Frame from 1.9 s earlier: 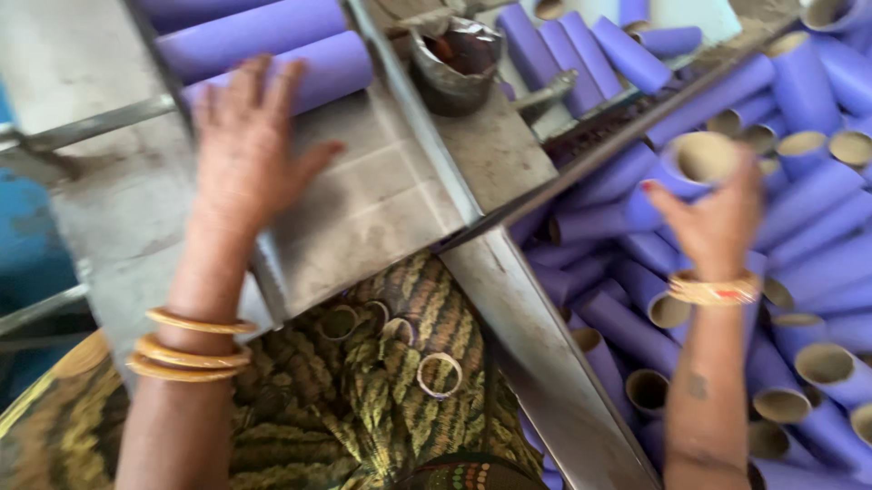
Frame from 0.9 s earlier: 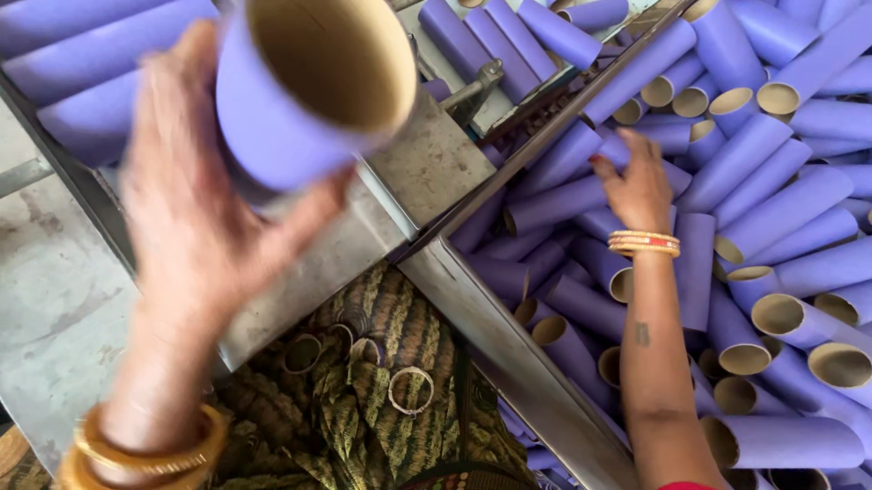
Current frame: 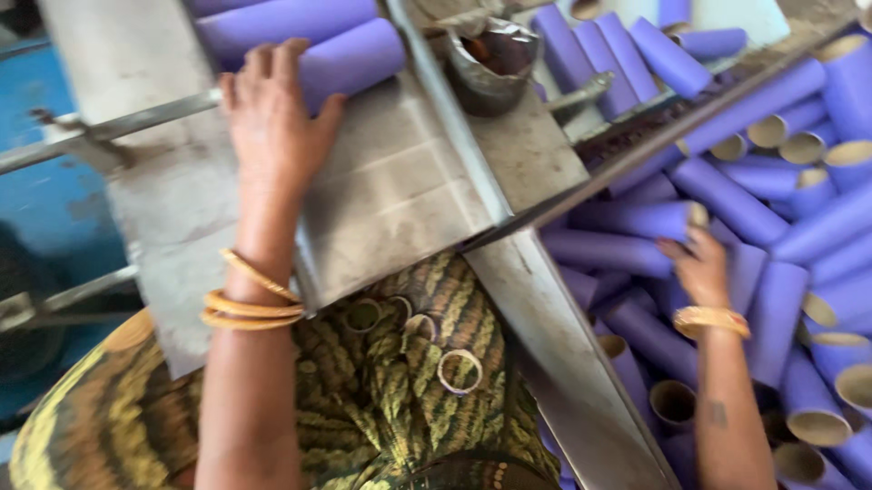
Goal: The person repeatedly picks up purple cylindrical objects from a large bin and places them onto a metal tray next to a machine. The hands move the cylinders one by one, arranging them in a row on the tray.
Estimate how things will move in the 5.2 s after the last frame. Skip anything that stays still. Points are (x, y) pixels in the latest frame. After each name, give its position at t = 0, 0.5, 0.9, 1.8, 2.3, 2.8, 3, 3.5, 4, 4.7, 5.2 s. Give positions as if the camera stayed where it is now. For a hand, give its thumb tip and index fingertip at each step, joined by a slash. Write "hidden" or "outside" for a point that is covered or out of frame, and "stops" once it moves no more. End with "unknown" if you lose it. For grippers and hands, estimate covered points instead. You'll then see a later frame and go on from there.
purple cardboard tube: (327, 68) (327, 71) (291, 28) (291, 28) hidden hidden hidden hidden hidden hidden hidden
purple cardboard tube: (638, 220) (750, 42) (378, 53) (341, 59) hidden hidden hidden hidden hidden hidden hidden
purple cardboard tube: (610, 252) (694, 160) (373, 150) (364, 107) (330, 70) (279, 8) stops
purple cardboard tube: hidden hidden hidden hidden (674, 255) (761, 235) (670, 293) (340, 85) (337, 85) (318, 62) (284, 31)
purple cardboard tube: hidden hidden hidden hidden hidden hidden hidden hidden hidden (658, 202) (554, 153)
purple cardboard tube: hidden hidden hidden hidden hidden hidden hidden hidden hidden (661, 239) (555, 202)
left hand: (338, 99)/(299, 41) (302, 55)/(276, 33) (261, 40)/(247, 21) (314, 68)/(283, 43) (300, 102)/(288, 72) (453, 184)/(436, 102) (546, 312)/(621, 222) (306, 140)/(302, 75) (323, 140)/(306, 68) (337, 113)/(305, 55) (354, 100)/(320, 44)
right hand: (660, 244)/(666, 233) (806, 152)/(826, 142) (435, 88)/(441, 72) (461, 129)/(467, 87) (665, 306)/(690, 272) (783, 259)/(841, 230) (712, 323)/(734, 240) (596, 258)/(618, 237) (599, 253)/(622, 244) (693, 247)/(707, 224) unknown

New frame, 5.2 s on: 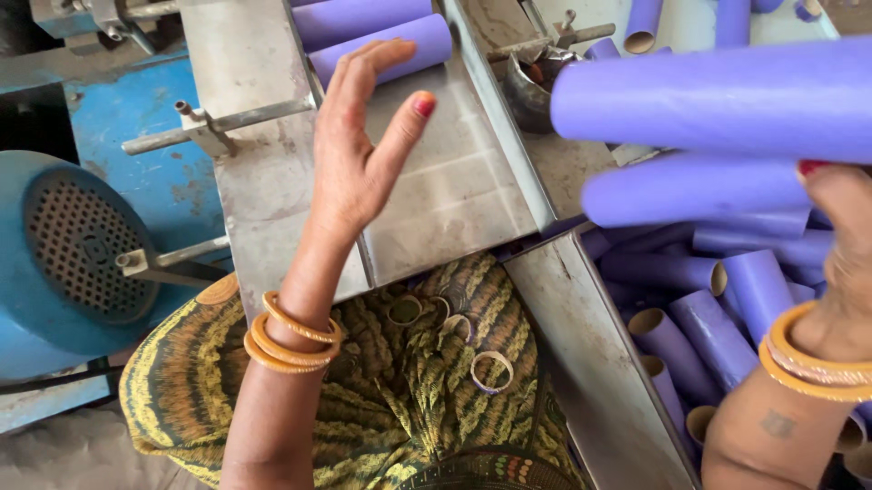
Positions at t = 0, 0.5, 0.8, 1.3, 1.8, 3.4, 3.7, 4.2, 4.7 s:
purple cardboard tube: (633, 180) (448, 79) (493, 40) (454, 118) (439, 76) (460, 66) (461, 58) (391, 7) (391, 7)
purple cardboard tube: (620, 219) (446, 146) (437, 135) (389, 6) stops
purple cardboard tube: hidden hidden hidden hidden hidden (685, 233) (727, 232) (746, 239) (772, 62)
purple cardboard tube: hidden hidden hidden hidden hidden (734, 202) (734, 202) (734, 202) (715, 167)
left hand: (428, 100)/(402, 52) (429, 140)/(372, 66) (406, 177)/(393, 108) (409, 103)/(386, 68) (377, 114)/(372, 63) (380, 126)/(375, 74) (387, 126)/(377, 78) (395, 109)/(377, 56) (394, 97)/(376, 67)

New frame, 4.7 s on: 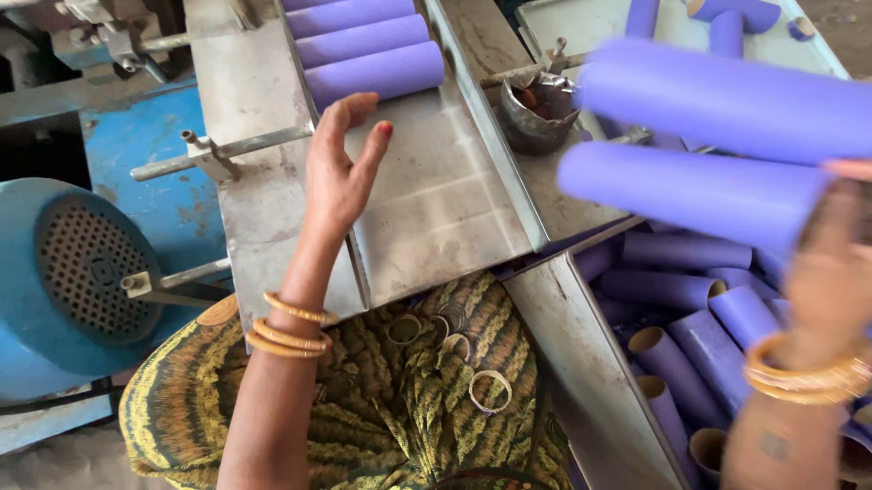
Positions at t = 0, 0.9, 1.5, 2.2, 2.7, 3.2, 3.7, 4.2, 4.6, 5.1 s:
purple cardboard tube: (722, 98) (409, 129) (352, 49) stops
purple cardboard tube: (688, 191) (432, 172) (400, 104) (382, 88) (369, 54) stops
wrinkled purple cardboard tube: (715, 361) (715, 361) (717, 377) (769, 296) (510, 148) (433, 155) (180, 215) hidden hidden hidden
purple cardboard tube: hidden hidden hidden (799, 351) (600, 240) (397, 126) (408, 119) stops
purple cardboard tube: hidden hidden hidden hidden hidden hidden hidden hidden (739, 274) (516, 173)
left hand: (387, 125)/(371, 98) (438, 208)/(413, 124) (412, 160)/(398, 94) (408, 146)/(393, 101) (411, 127)/(397, 77) (426, 199)/(407, 129) (225, 228)/(232, 139) (252, 237)/(310, 177) (553, 320)/(572, 233) (480, 206)/(489, 142)
right hand: (839, 174)/(828, 175) (577, 195)/(583, 156) (665, 332)/(697, 287) (753, 312)/(775, 282) (573, 183)/(584, 162) (477, 172)/(488, 135) (636, 243)/(653, 195) (635, 343)/(614, 296) (829, 297)/(815, 272) (746, 286)/(733, 250)

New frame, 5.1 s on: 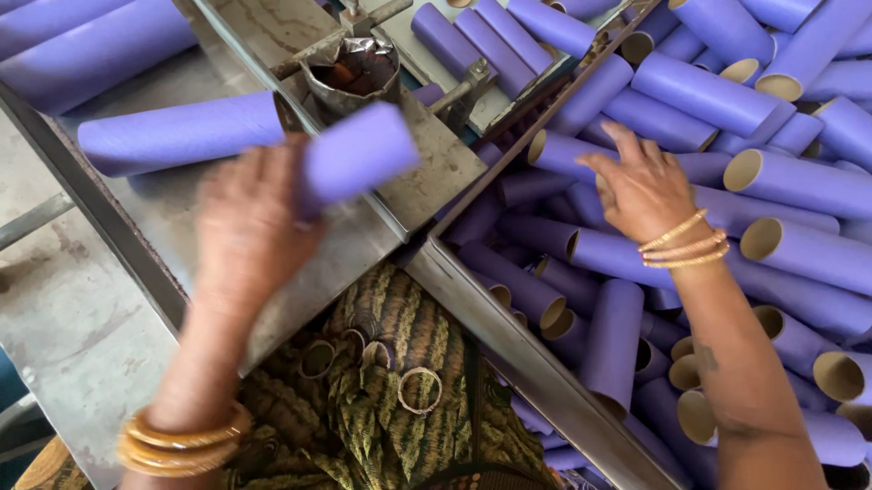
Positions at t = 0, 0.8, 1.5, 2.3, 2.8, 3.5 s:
purple cardboard tube: (327, 166) (155, 103) (112, 65) (112, 65) (112, 65) hidden
purple cardboard tube: (593, 161) (690, 158) (212, 147) (161, 127) (143, 87) (99, 60)
purple cardboard tube: (629, 259) (629, 259) (640, 253) (402, 172) (194, 124) (165, 98)
purple cardboard tube: hidden hidden (555, 168) (555, 168) (561, 170) (537, 152)
left hand: (322, 208)/(293, 138) (221, 155)/(143, 74) (223, 207)/(178, 117) (375, 236)/(359, 145) (181, 187)/(136, 127) (185, 160)/(138, 118)
right hand: (605, 189)/(584, 159) (760, 202)/(764, 216) (582, 267)/(577, 205) (592, 123)/(585, 93) (608, 147)/(612, 140) (554, 156)/(587, 121)

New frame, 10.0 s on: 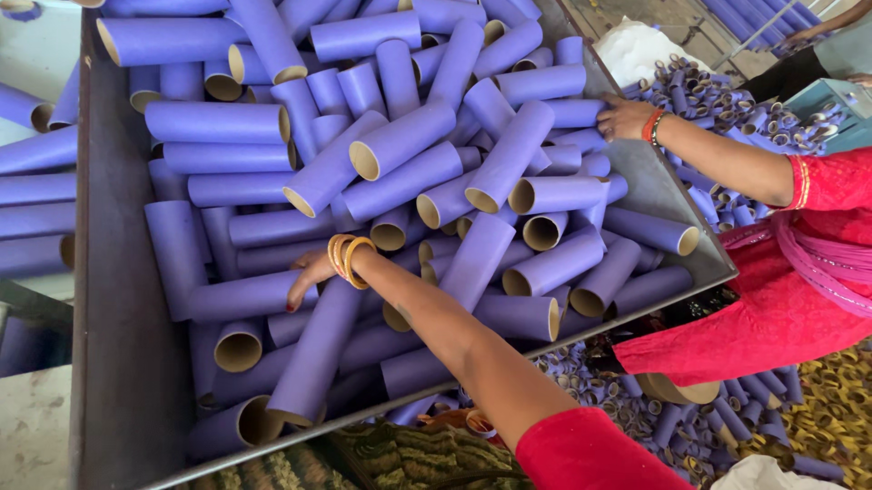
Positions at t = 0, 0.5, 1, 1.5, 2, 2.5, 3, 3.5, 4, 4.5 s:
purple cardboard tube: (248, 295) (243, 296) (390, 84) (81, 384) outside hidden hidden hidden hidden hidden
purple cardboard tube: hidden hidden (520, 57) (67, 197) outside outside outside hidden hidden hidden
purple cardboard tube: hidden hidden hidden hidden hidden hidden hidden (264, 265) (271, 273) (278, 281)
right hand: (293, 308)/(295, 282) (285, 310)/(289, 268) (499, 103)/(516, 61) (291, 291)/(254, 210) outside outside (135, 432)/(36, 415) (297, 330)/(252, 296) outside/(10, 393) (245, 356)/(221, 344)

